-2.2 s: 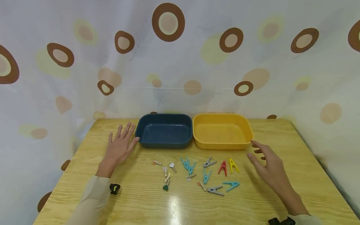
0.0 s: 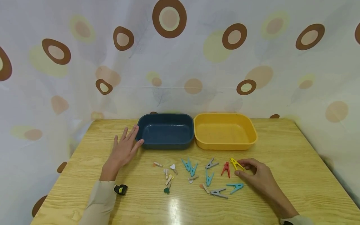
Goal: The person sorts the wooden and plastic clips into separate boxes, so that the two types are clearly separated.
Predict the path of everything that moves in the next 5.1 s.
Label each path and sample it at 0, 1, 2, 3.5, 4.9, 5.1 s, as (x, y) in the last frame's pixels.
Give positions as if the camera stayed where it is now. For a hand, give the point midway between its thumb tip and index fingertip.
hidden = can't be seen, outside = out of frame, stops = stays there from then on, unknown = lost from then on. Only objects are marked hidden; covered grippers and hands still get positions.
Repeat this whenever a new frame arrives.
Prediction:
yellow plastic clip: (236, 164) (236, 163) (227, 148) (198, 135) (176, 129) (171, 128)
right hand: (238, 164) (241, 162) (232, 149) (206, 137) (184, 131) (179, 130)

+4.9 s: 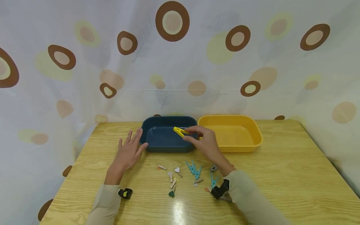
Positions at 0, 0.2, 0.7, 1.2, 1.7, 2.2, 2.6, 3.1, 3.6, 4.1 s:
yellow plastic clip: (180, 132) (175, 131) (165, 132) (160, 133) (158, 134) (154, 135) (153, 136) (155, 142) stops
right hand: (188, 134) (183, 133) (174, 133) (169, 133) (166, 133) (161, 134) (160, 135) (162, 134) (167, 134) (171, 137)

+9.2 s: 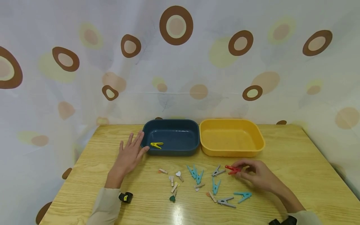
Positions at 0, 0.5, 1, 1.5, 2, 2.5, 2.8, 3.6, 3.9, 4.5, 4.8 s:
red plastic clip: (233, 169) (228, 163) (220, 159) (207, 152) (196, 146) (185, 140) (179, 137) (168, 132) (165, 131) (161, 132) (159, 132)
right hand: (236, 167) (232, 162) (224, 157) (212, 152) (200, 146) (190, 141) (185, 138) (174, 132) (171, 132) (167, 132) (165, 133)

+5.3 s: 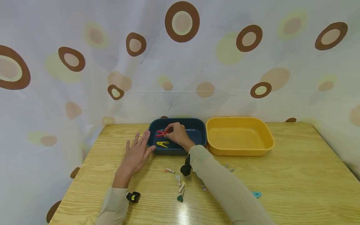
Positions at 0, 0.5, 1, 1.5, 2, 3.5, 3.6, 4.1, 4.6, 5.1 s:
right hand: (169, 133) (170, 133) (172, 132) (179, 132) (189, 135) (222, 156) (224, 158) (229, 163) (229, 168) (231, 168)

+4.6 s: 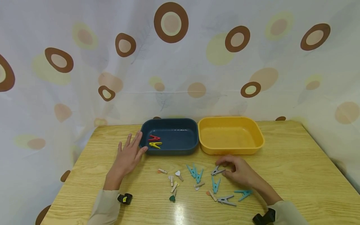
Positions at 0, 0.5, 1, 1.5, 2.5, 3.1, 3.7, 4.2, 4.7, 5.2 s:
gray plastic clip: (217, 171) (217, 170) (216, 169) (211, 165) (187, 143) (173, 137) (167, 133) (163, 130) (160, 130) (159, 131)
right hand: (221, 166) (223, 166) (222, 165) (217, 163) (196, 143) (183, 137) (176, 133) (172, 131) (169, 130) (167, 131)

